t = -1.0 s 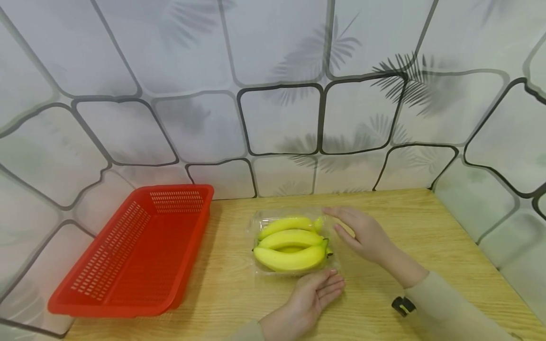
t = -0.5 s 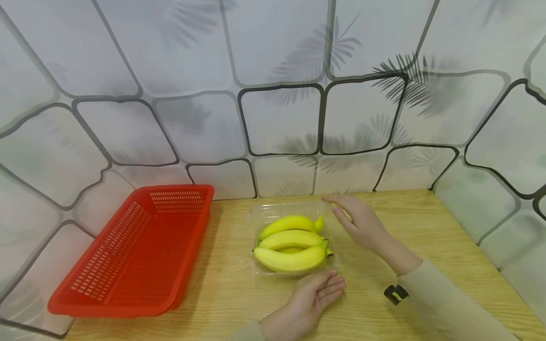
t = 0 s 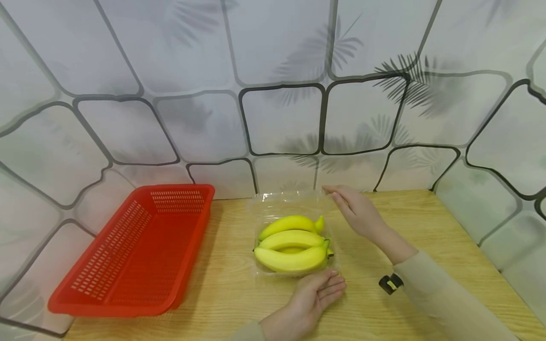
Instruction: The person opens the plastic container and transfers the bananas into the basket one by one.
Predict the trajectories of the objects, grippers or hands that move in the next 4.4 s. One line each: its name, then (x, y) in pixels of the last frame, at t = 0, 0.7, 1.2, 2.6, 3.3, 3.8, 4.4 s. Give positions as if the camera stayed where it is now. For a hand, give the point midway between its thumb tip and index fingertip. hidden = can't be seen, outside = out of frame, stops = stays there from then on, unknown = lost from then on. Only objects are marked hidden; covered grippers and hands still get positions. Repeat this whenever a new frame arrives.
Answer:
right hand: (327, 190) (325, 179) (325, 174) (334, 198) (341, 217) (341, 229) (336, 236)

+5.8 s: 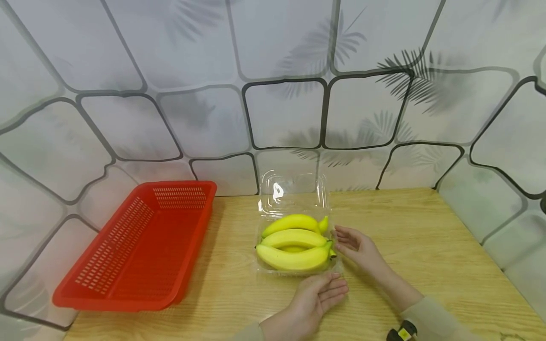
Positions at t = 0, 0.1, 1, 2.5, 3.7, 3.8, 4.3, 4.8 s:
left hand: (337, 273) (338, 275) (337, 265) (291, 233) (261, 230) (261, 231) (261, 237) (264, 244)

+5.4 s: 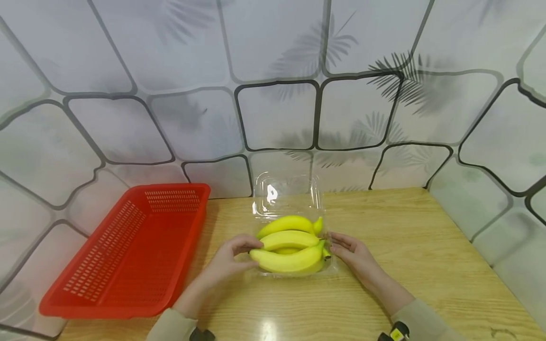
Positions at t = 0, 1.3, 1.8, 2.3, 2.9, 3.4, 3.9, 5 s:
yellow banana: (288, 262) (287, 262) (287, 262) (287, 262) (287, 262) (287, 259) (289, 253) (258, 234)
left hand: (262, 254) (263, 258) (264, 258) (263, 256) (263, 251) (260, 245) (259, 240) (226, 224)

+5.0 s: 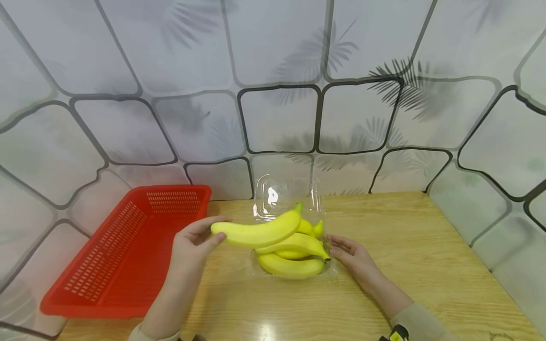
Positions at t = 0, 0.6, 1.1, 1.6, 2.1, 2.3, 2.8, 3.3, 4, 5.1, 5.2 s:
yellow banana: (258, 235) (221, 228) (186, 224) (163, 230) (152, 243) (151, 245) (153, 249) (160, 255) (162, 261) (150, 275) (150, 275)
left hand: (228, 225) (191, 220) (153, 221) (130, 229) (121, 241) (121, 244) (127, 239) (141, 241) (144, 251) (149, 243) (153, 242)

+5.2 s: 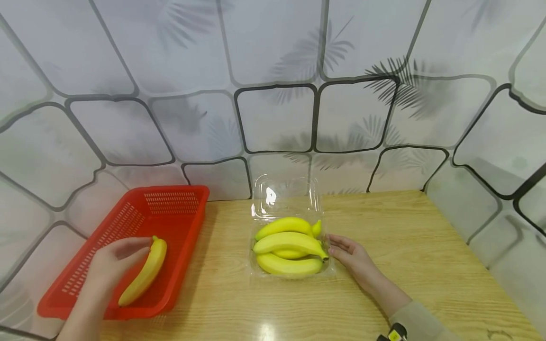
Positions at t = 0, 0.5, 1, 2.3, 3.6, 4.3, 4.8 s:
left hand: (150, 241) (171, 236) (191, 233) (234, 234) (253, 235) (259, 234) (266, 235)

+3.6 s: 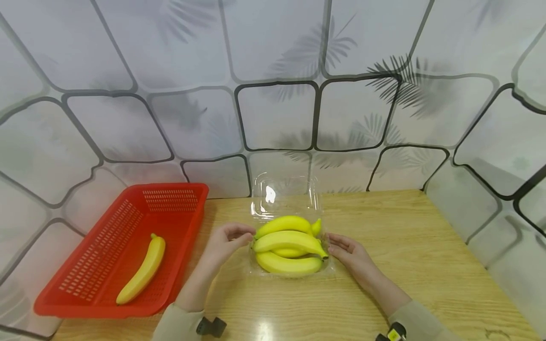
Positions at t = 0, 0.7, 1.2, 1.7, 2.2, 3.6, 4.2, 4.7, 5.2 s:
left hand: (253, 233) (258, 233) (266, 233) (269, 234) (271, 240) (272, 242) (271, 237) (268, 234) (266, 233)

